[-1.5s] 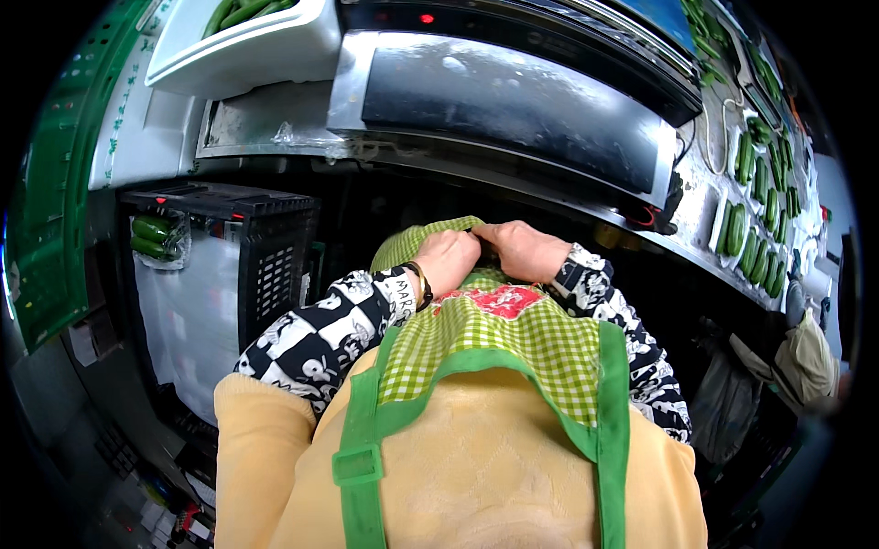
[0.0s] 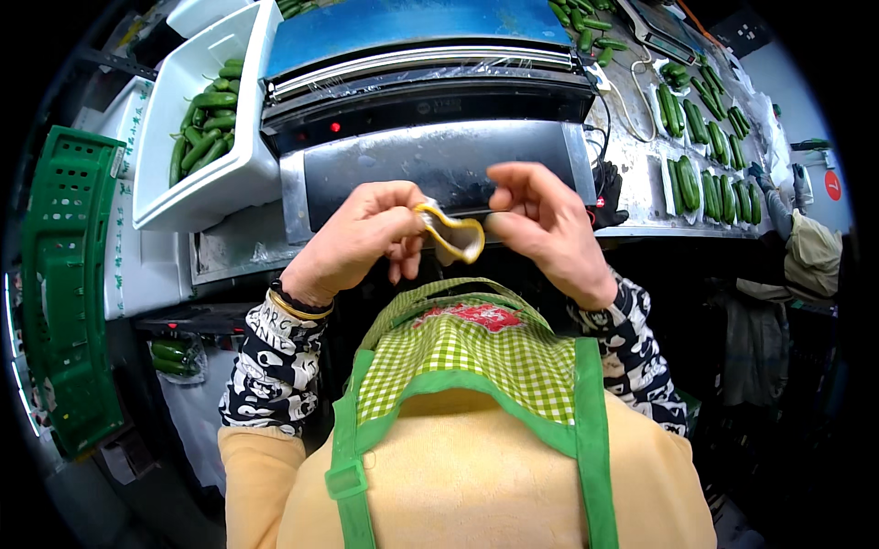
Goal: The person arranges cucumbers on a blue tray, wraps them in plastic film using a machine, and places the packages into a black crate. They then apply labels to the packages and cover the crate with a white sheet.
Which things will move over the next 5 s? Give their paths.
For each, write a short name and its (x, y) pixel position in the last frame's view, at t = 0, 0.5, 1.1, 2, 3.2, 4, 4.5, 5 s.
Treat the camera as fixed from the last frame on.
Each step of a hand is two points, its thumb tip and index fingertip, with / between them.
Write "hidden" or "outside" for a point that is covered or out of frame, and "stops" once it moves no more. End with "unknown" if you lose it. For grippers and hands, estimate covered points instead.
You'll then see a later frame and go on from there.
white tray of three cucumbers: (684, 185) (684, 185) (684, 185) (684, 185) (684, 185) (684, 185) (661, 195) (647, 188)
left hand: (422, 215)/(425, 227) (397, 139)/(395, 161) (397, 172)/(411, 181) (389, 158)/(411, 127) (455, 87)/(498, 70) (676, 141)/(675, 137) (679, 170)/(655, 156) (659, 156)/(635, 145)
right hand: (488, 219)/(488, 191) (429, 170)/(444, 177) (416, 148)/(427, 154) (399, 198)/(405, 176) (407, 238)/(404, 221) (671, 210)/(671, 202) (669, 237)/(677, 240) (669, 217)/(672, 222)

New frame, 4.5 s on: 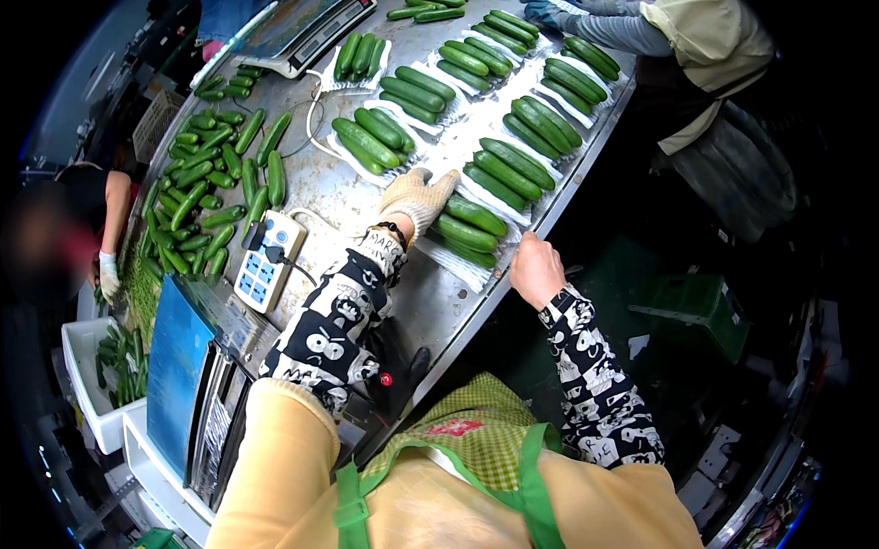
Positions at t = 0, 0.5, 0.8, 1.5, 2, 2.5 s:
white tray of three cucumbers: (464, 229) (442, 245) (460, 250) (163, 378) (169, 406) (174, 420)
left hand: (453, 177)/(425, 181) (411, 209)/(389, 212) (413, 218)/(406, 215) (124, 362)/(142, 351) (144, 388)/(150, 377) (154, 400)/(158, 384)
right hand: (514, 262)/(527, 251) (496, 240)/(507, 233) (508, 242)/(515, 235) (201, 316)/(203, 298) (161, 367)/(163, 336) (160, 391)/(164, 375)

